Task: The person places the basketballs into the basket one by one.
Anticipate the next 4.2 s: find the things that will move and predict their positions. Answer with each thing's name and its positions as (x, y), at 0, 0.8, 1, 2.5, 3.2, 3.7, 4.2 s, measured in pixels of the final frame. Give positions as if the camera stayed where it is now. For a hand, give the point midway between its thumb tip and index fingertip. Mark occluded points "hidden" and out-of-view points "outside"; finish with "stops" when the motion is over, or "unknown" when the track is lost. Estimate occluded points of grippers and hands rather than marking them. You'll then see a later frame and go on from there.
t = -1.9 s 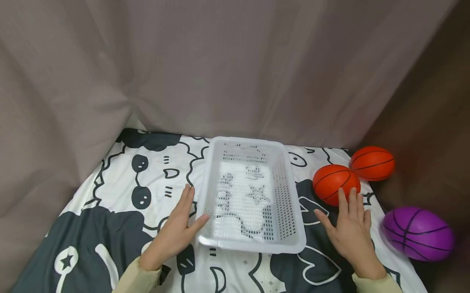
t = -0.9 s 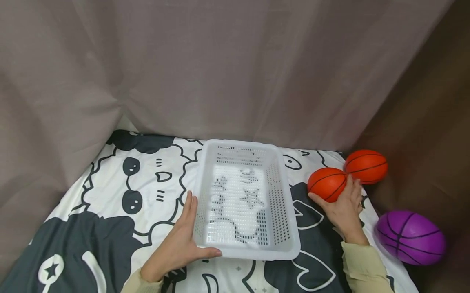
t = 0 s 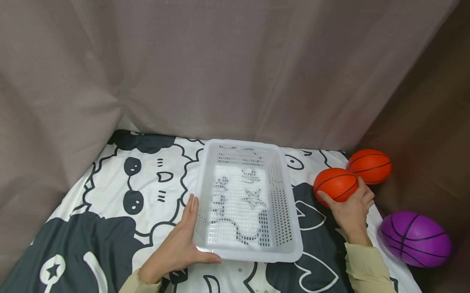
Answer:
orange basketball: (336, 186) (337, 181) (334, 182) (263, 210) (250, 217) (246, 218) (238, 221)
right hand: (347, 183) (349, 180) (346, 182) (272, 212) (256, 216) (253, 214) (267, 205)

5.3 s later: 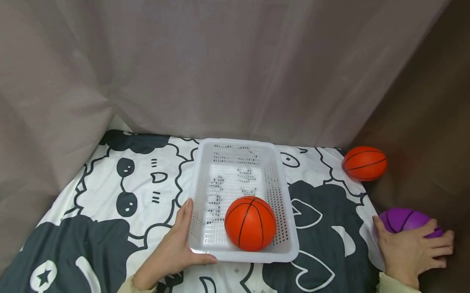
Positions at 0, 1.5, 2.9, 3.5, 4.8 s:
purple basketball: (408, 231) (380, 210) (311, 187) (295, 186) (237, 175)
right hand: (413, 218) (384, 202) (315, 187) (299, 188) (285, 188)

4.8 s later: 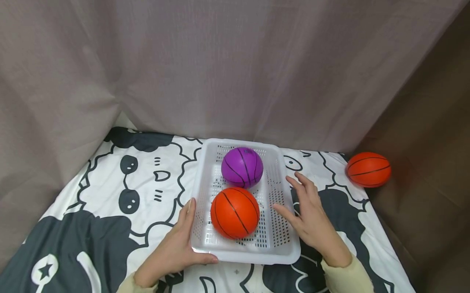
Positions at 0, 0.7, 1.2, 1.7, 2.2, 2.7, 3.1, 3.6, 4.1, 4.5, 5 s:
orange basketball: (369, 169) (369, 169) (369, 169) (367, 168) (365, 174) (360, 176) (362, 178) (346, 174) (330, 173) (318, 172) (303, 176)
right hand: (288, 191) (367, 176) (380, 171) (375, 170) (375, 173) (370, 174) (372, 174) (358, 170) (339, 170) (328, 170) (313, 178)

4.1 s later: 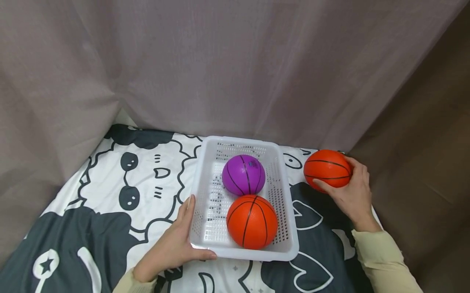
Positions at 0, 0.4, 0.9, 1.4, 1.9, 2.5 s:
orange basketball: (328, 171) (317, 170) (301, 174) (292, 178) (285, 182) (275, 183)
right hand: (338, 168) (327, 168) (312, 176) (301, 181) (293, 185) (291, 180)

